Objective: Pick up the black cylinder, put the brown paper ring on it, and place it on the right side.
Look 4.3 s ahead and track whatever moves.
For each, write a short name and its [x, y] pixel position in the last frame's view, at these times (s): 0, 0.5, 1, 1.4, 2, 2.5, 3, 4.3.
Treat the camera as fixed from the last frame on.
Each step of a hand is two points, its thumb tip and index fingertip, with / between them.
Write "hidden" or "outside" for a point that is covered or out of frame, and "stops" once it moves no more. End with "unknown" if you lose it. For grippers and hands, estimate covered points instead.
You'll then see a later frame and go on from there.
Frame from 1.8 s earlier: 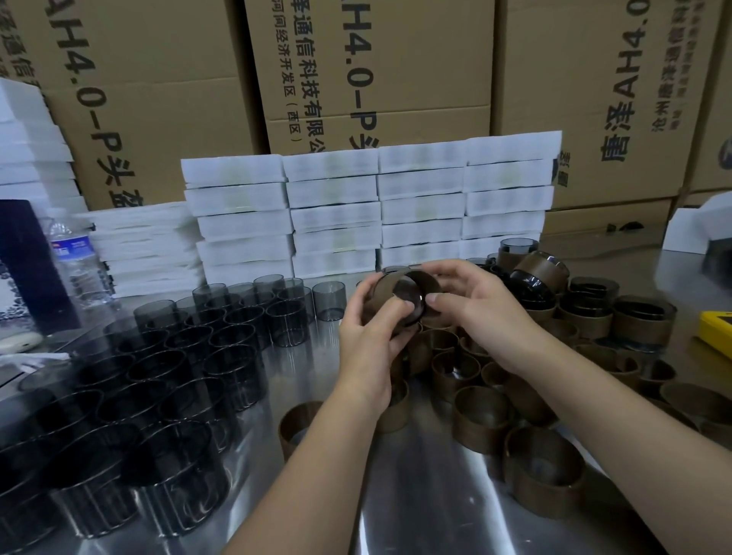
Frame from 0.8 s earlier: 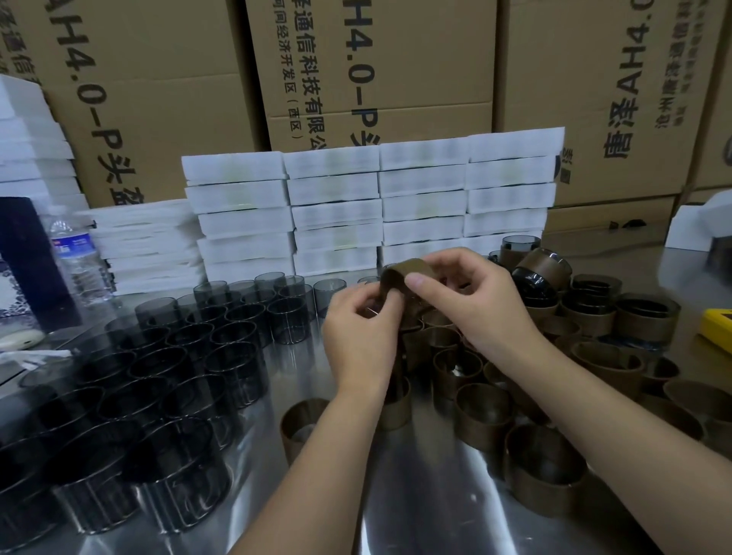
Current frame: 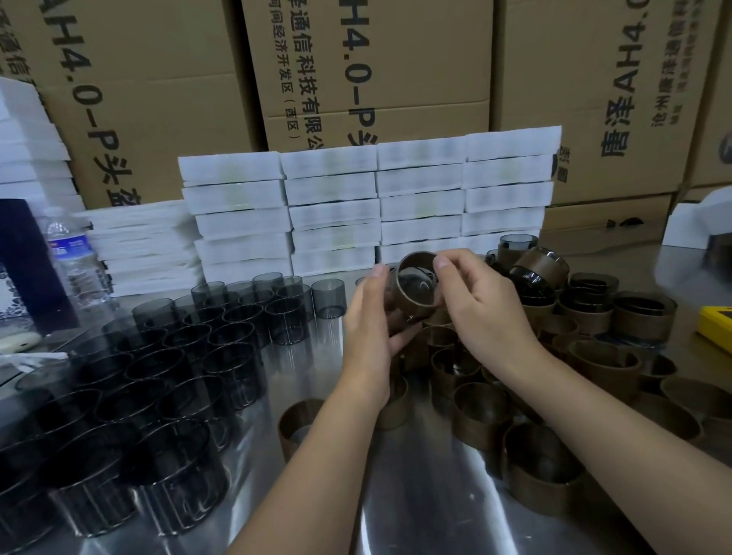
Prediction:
smoky black glass cylinder: [400, 295] [391, 293] [390, 302] [404, 299] [411, 305] [406, 308] [403, 310] [542, 258]
brown paper ring: [416, 285] [402, 291] [405, 296] [405, 295] [413, 303] [406, 305] [404, 309] [546, 249]
left hand: [387, 262]/[403, 270] [415, 292]/[389, 269] [412, 304]/[392, 275] [401, 277]/[410, 277] [393, 267]/[421, 279] [363, 266]/[406, 286] [371, 281]/[398, 293] [366, 277]/[376, 271]
right hand: [435, 258]/[425, 270] [415, 279]/[416, 263] [422, 291]/[414, 278] [420, 261]/[408, 275] [427, 259]/[407, 291] [418, 264]/[412, 298] [415, 268]/[407, 299] [520, 243]/[538, 250]

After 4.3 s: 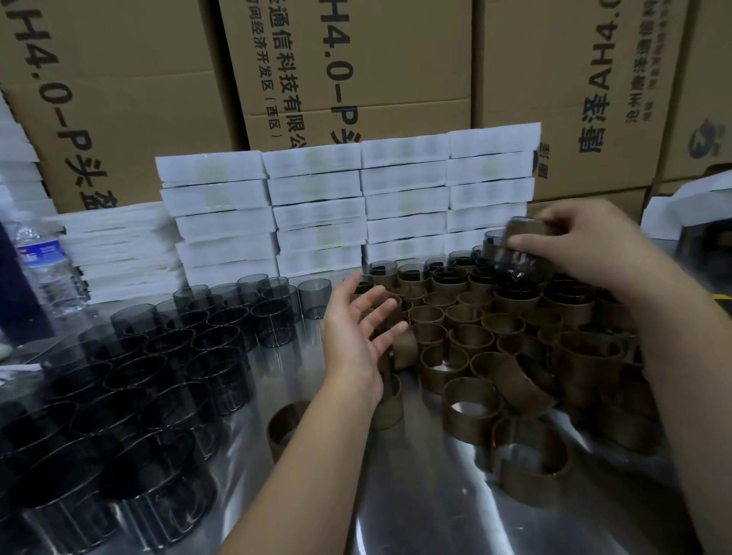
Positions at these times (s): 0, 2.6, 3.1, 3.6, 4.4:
smoky black glass cylinder: [526, 252] [589, 310] stops
brown paper ring: [530, 243] [590, 317] stops
smoky black glass cylinder: [158, 489] [338, 280] [313, 315] [310, 324] [325, 306]
brown paper ring: hidden hidden [380, 310] [380, 306] [395, 281]
right hand: [504, 238]/[522, 244] [348, 269]/[334, 281] [391, 303]/[384, 282] [370, 316]/[376, 303] [394, 233]/[390, 275]

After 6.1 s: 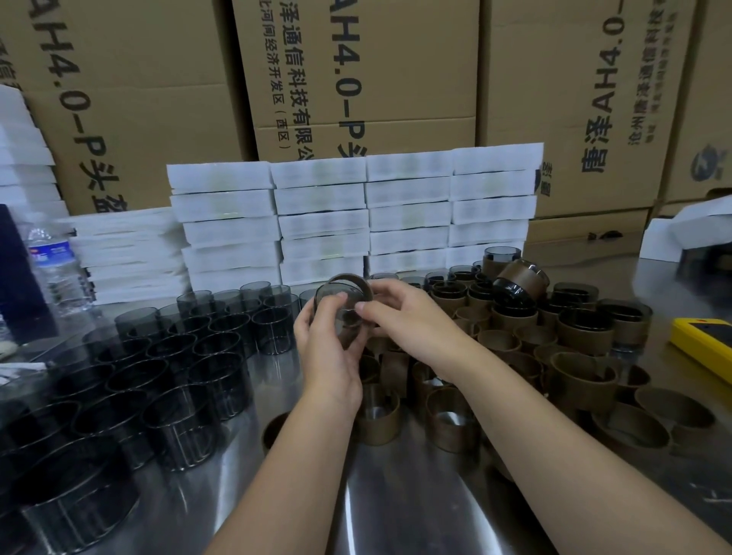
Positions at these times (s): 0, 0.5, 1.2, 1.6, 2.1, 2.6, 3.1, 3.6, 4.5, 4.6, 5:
smoky black glass cylinder: [340, 309] [342, 307] [365, 301] [359, 308] [359, 310] [353, 298] [510, 305] [644, 332] hidden hidden hidden
brown paper ring: [352, 298] [352, 299] [365, 301] [361, 310] [361, 314] [354, 303] [510, 302] [644, 339] hidden hidden hidden
left hand: [346, 297]/[336, 293] [356, 296]/[333, 285] [335, 274]/[371, 278] [317, 284]/[371, 285] [325, 293]/[371, 291] [315, 275]/[366, 278] [402, 290]/[398, 284] [359, 362]/[348, 343] [317, 349]/[333, 356] [332, 357]/[340, 370] [351, 370]/[351, 363]
right hand: [354, 302]/[350, 286] [369, 287]/[367, 283] [374, 255]/[351, 294] [375, 264]/[362, 301] [375, 272]/[364, 315] [367, 270]/[353, 306] [533, 311]/[524, 294] [636, 348]/[645, 332] [406, 288]/[408, 287] [364, 296]/[362, 283] [324, 320]/[318, 296]

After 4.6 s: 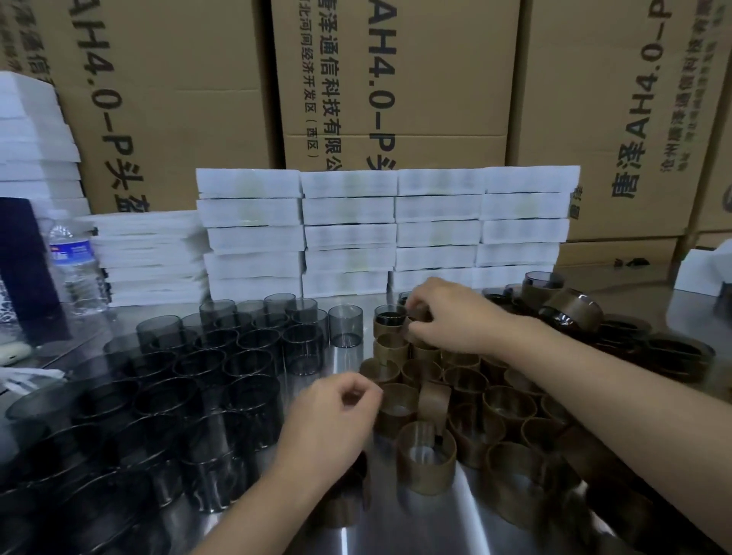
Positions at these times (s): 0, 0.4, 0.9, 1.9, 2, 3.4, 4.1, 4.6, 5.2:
smoky black glass cylinder: [345, 325] [342, 324] [368, 265] [358, 361] [358, 362] [365, 359] [371, 376] [397, 372] [412, 380]
brown paper ring: [433, 406] [433, 406] [433, 406] hidden hidden [366, 355] [370, 371] [381, 365] [396, 373]
left hand: [379, 388]/[388, 403] [399, 404]/[396, 395] [380, 373]/[361, 323] [365, 358]/[360, 341] [369, 358]/[357, 335] [385, 378]/[361, 339] [387, 407]/[370, 339] [409, 390]/[389, 333] [406, 383]/[415, 339]
right hand: [408, 320]/[404, 305] [355, 340]/[347, 313] [378, 256]/[378, 260] [411, 378]/[436, 358] [416, 376]/[423, 367] [395, 379]/[385, 358] [399, 356]/[385, 337] [417, 329]/[379, 345] [416, 314]/[373, 369]

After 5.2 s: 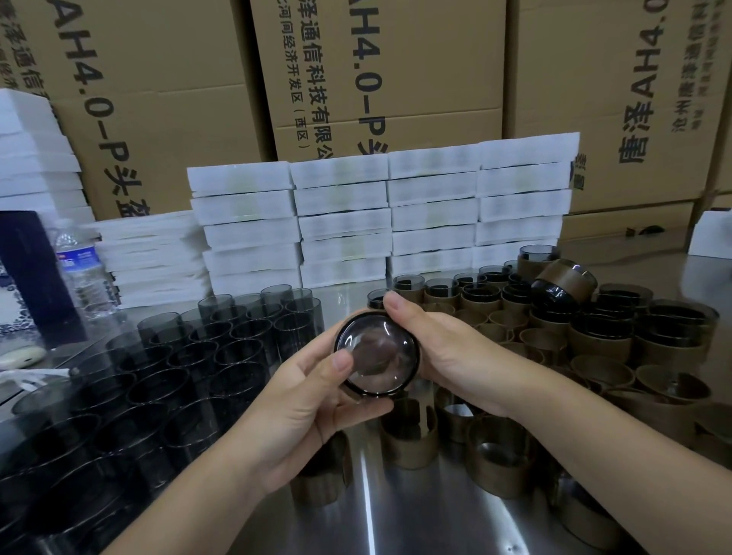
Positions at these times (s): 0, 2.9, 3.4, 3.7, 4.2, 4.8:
smoky black glass cylinder: [200, 439] [200, 439] [198, 446] [215, 395] [366, 302] [296, 332]
left hand: [360, 357]/[385, 317] [384, 407]/[392, 411] unknown
right hand: [379, 290]/[345, 348] [495, 311]/[516, 309] [217, 444]/[209, 416] [224, 398]/[223, 382] [400, 294]/[386, 300] [395, 309]/[410, 280]

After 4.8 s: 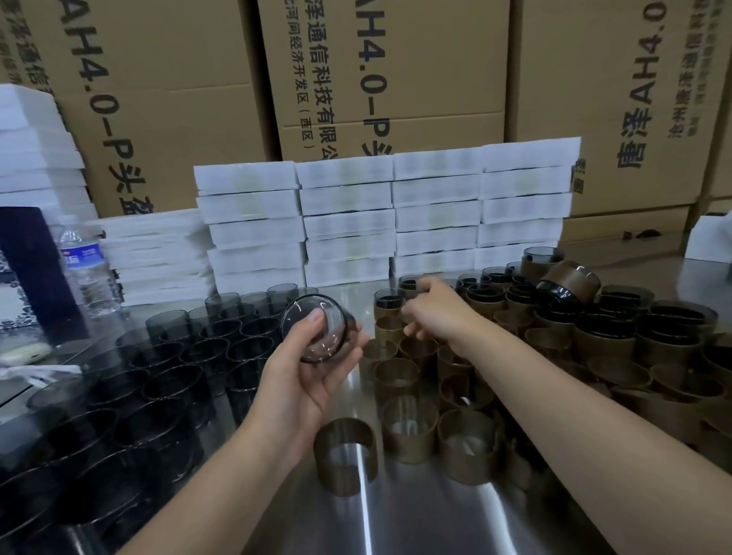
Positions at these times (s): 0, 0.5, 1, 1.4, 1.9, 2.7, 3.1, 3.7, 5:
smoky black glass cylinder: [317, 328] [326, 338] [327, 336] [351, 337] [361, 344] [357, 350] [386, 351] [377, 371] [355, 290]
brown paper ring: [419, 314] [413, 310] [427, 311] [401, 334] [376, 345] [369, 347] [388, 348] [379, 371] [357, 291]
left hand: [324, 311]/[348, 319] [332, 316]/[352, 327] [340, 329]/[340, 314] [335, 310]/[349, 305] [379, 366]/[363, 311] [366, 359]/[361, 317] [374, 328]/[389, 317] [347, 321]/[399, 340] [386, 377]/[381, 366]
right hand: [405, 308]/[418, 279] [409, 315]/[410, 308] [418, 286]/[421, 307] [393, 314]/[383, 316] [379, 348]/[385, 311] [384, 343]/[381, 333] [409, 302]/[371, 330] [398, 323]/[385, 349] [361, 281]/[356, 283]

